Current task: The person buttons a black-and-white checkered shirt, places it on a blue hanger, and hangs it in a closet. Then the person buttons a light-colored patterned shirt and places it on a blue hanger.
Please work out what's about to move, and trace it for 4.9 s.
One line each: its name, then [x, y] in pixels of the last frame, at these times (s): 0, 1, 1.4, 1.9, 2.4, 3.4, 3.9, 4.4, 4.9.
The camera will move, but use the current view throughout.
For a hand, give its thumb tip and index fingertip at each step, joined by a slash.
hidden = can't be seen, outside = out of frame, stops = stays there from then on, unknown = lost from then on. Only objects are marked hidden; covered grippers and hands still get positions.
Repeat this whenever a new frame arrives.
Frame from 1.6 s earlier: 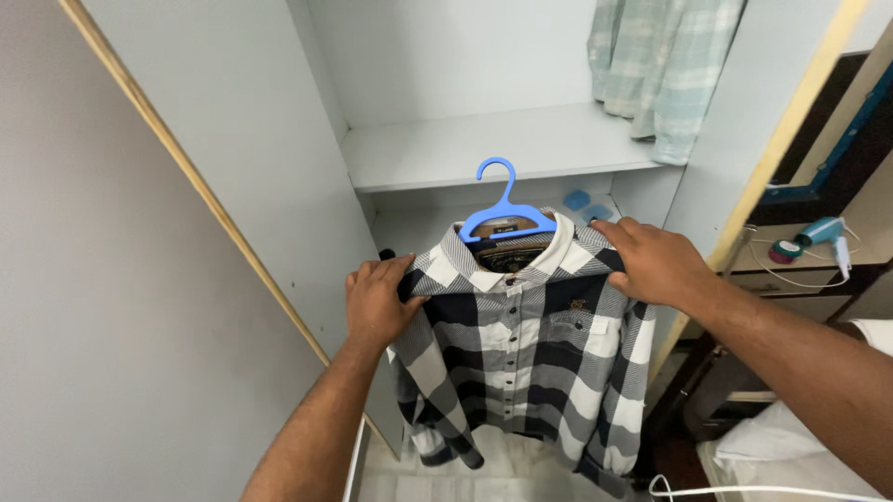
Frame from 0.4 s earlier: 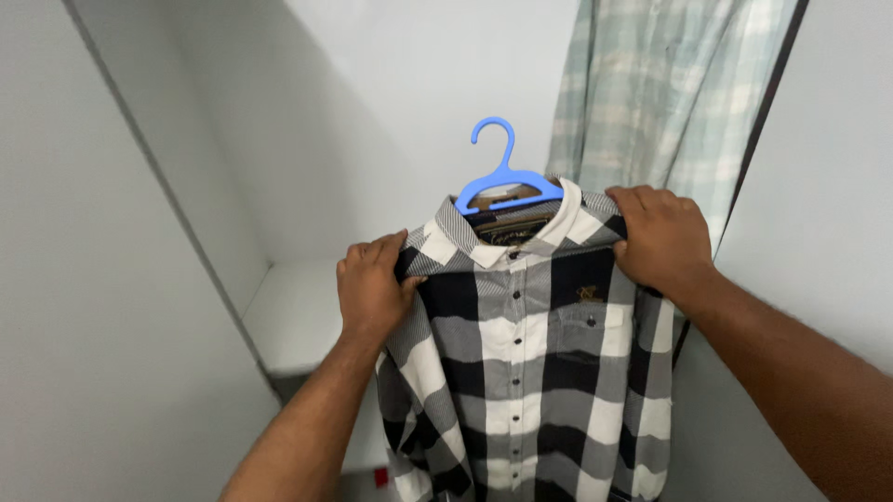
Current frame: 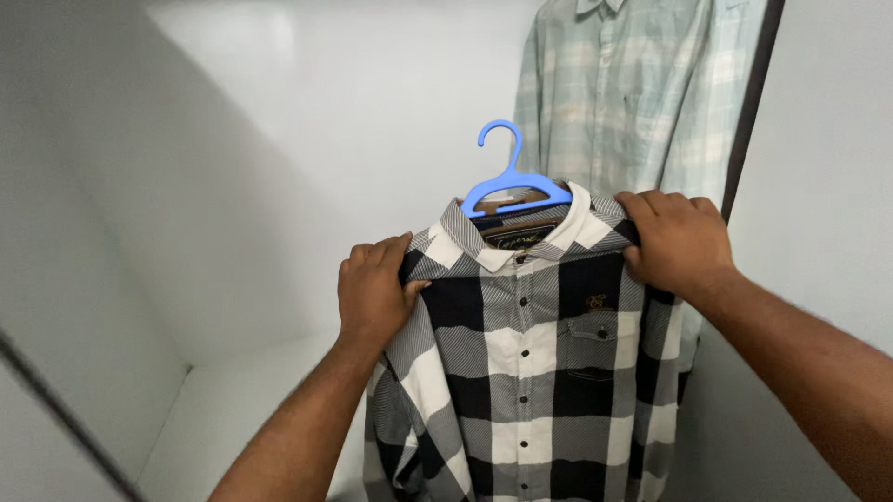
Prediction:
black-and-white checkered shirt: [525, 376] [535, 324] [550, 291] [544, 294] [545, 288] [583, 284] [521, 289] stops
blue plastic hanger: [512, 179] [508, 128] [537, 95] [499, 113] [495, 112] [509, 88] [479, 89] [479, 89] hidden
left hand: [433, 288]/[407, 235] [432, 230]/[415, 203] [458, 193]/[444, 174] [437, 214]/[421, 192] [437, 203]/[419, 188] [474, 204]/[457, 190] [532, 255]/[504, 216] [680, 400]/[671, 346] outside
right hand: [632, 254]/[625, 197] [655, 193]/[618, 150] [682, 167]/[647, 118] [647, 168]/[598, 117] [634, 135]/[586, 107] [673, 101]/[625, 76] [704, 181]/[670, 128] [866, 395]/[821, 284] outside

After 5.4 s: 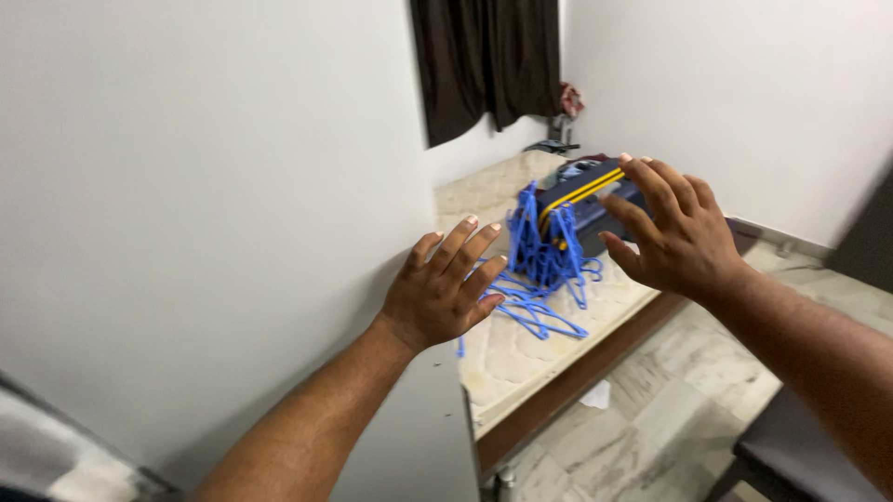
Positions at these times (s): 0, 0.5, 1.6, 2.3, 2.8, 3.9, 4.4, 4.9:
left hand: [504, 296]/[497, 264] [654, 341]/[655, 300] [666, 268]/[668, 234] [708, 238]/[710, 209] [748, 227]/[747, 200] [744, 164]/[748, 144] [765, 161]/[768, 147] [772, 163]/[769, 153]
right hand: [608, 234]/[607, 199] [757, 339]/[750, 298] [819, 281]/[818, 251] [859, 256]/[860, 230] outside [853, 185]/[853, 168] [869, 168]/[865, 152] [872, 156]/[866, 142]

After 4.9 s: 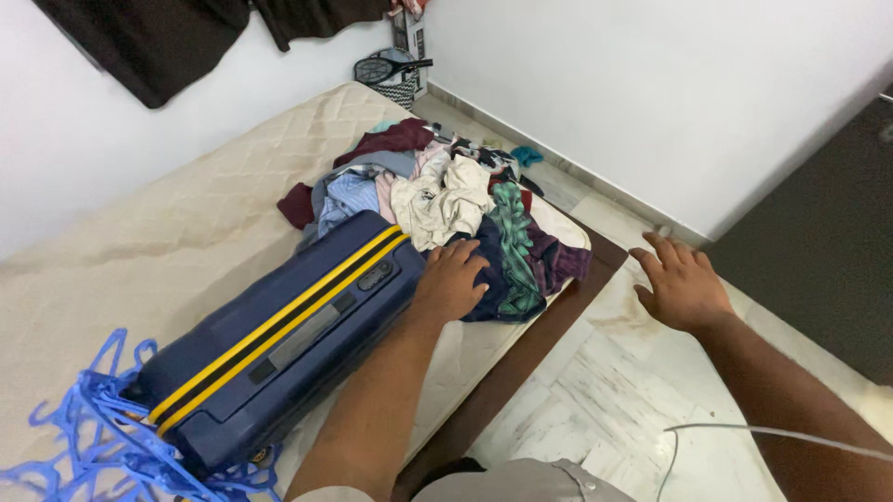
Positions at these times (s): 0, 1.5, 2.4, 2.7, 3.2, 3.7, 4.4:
cream patterned shirt: [441, 201] [441, 201] [441, 201] [459, 186] [482, 142] [460, 130] [466, 95]
left hand: [484, 291]/[484, 265] [429, 179]/[413, 161] [450, 207]/[425, 213] [443, 199]/[430, 206] [478, 95]/[489, 95] [437, 59]/[443, 54] [485, 141]/[458, 121]
right hand: [639, 290]/[638, 250] [528, 142]/[508, 118] [549, 116]/[525, 100] [544, 112]/[524, 97] [514, 158]/[504, 124] [487, 124]/[481, 136] outside

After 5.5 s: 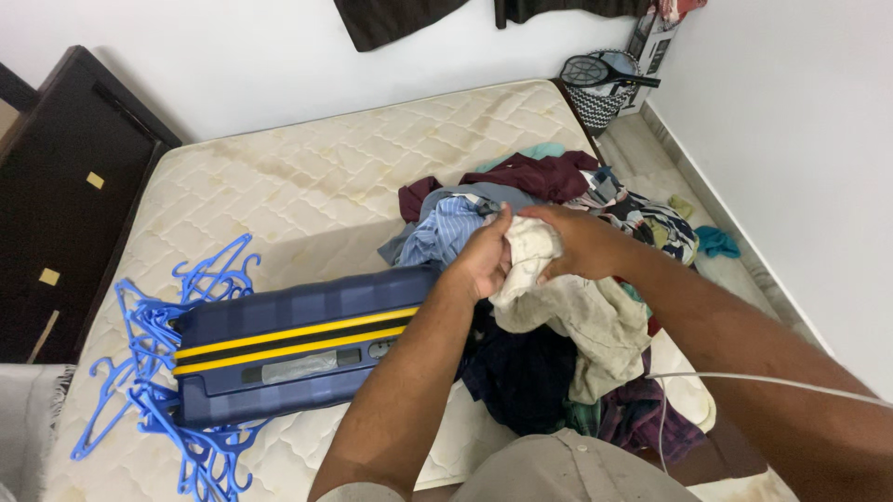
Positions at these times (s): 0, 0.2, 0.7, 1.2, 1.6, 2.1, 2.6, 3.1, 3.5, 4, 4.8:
cream patterned shirt: [575, 307] [564, 296] [549, 267] [568, 286] [546, 314] [554, 334] [542, 387] [450, 457] [377, 479] [343, 445] [328, 396]
left hand: [506, 205]/[537, 222] [472, 196]/[506, 210] [511, 283]/[490, 248] [489, 229]/[498, 221] [490, 231]/[506, 224] [481, 254]/[504, 250] [425, 326]/[421, 338] [354, 477]/[327, 393] [234, 432]/[229, 416] [203, 425]/[197, 402] [180, 310]/[180, 329]
right hand: [545, 283]/[523, 212] [533, 243]/[540, 222] [528, 178]/[523, 163] [562, 200]/[558, 199] [597, 229]/[614, 224] [654, 255]/[650, 244] [615, 305]/[624, 288] [489, 316]/[496, 313] [389, 357]/[410, 331] [388, 321]/[418, 303] [384, 255]/[397, 245]

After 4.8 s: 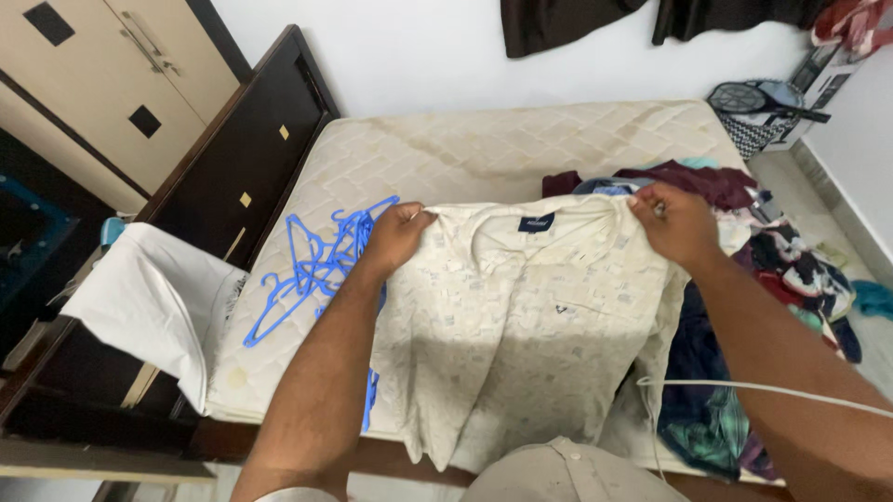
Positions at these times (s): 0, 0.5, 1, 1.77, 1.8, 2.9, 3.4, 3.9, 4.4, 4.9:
cream patterned shirt: [523, 328] [519, 299] [503, 290] [494, 279] [495, 280] [501, 288] [501, 287] [501, 288] stops
left hand: [432, 217]/[421, 235] [432, 203]/[429, 209] [425, 199]/[416, 204] [483, 225]/[479, 227] [487, 228]/[482, 230] [495, 242]/[495, 246] [496, 241]/[495, 246] [492, 247]/[499, 243] [459, 241]/[448, 221] [405, 244]/[397, 257]
right hand: [630, 202]/[638, 197] [604, 185]/[612, 183] [576, 186]/[582, 186] [508, 238]/[511, 242] [507, 242]/[510, 245] [503, 248]/[506, 256] [502, 247]/[503, 252] [502, 246]/[506, 250] [530, 251]/[542, 251] [595, 247]/[622, 248]

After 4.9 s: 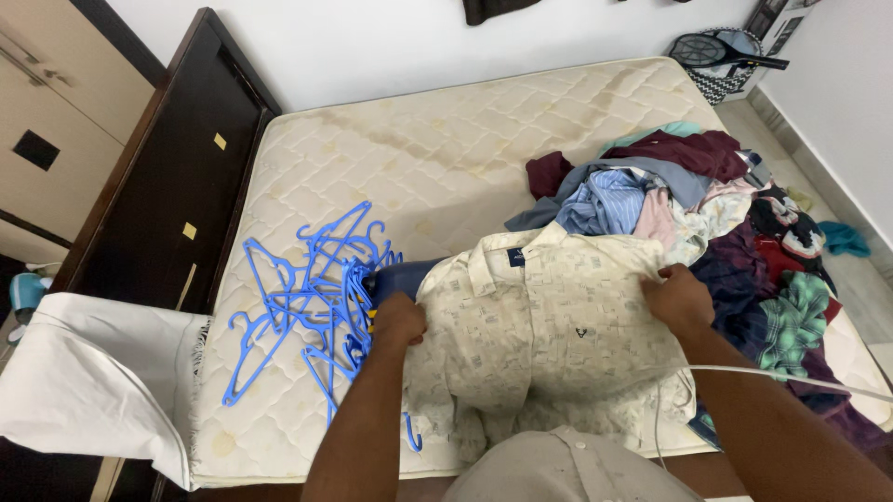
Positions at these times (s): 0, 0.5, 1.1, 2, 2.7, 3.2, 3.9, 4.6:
cream patterned shirt: [541, 349] [534, 338] [533, 330] [535, 334] stops
left hand: [424, 305]/[416, 320] [405, 245]/[400, 253] [460, 281]/[445, 265] [533, 290]/[530, 293] [531, 289]/[531, 299] [532, 293]/[534, 302] [528, 297]/[534, 301] [450, 300]/[404, 282]
right hand: [640, 280]/[666, 274] [682, 220]/[695, 221] [609, 253]/[641, 228] [543, 296]/[539, 294] [538, 295]/[539, 303] [538, 300]/[540, 305] [534, 311]/[543, 304] [593, 300]/[617, 281]

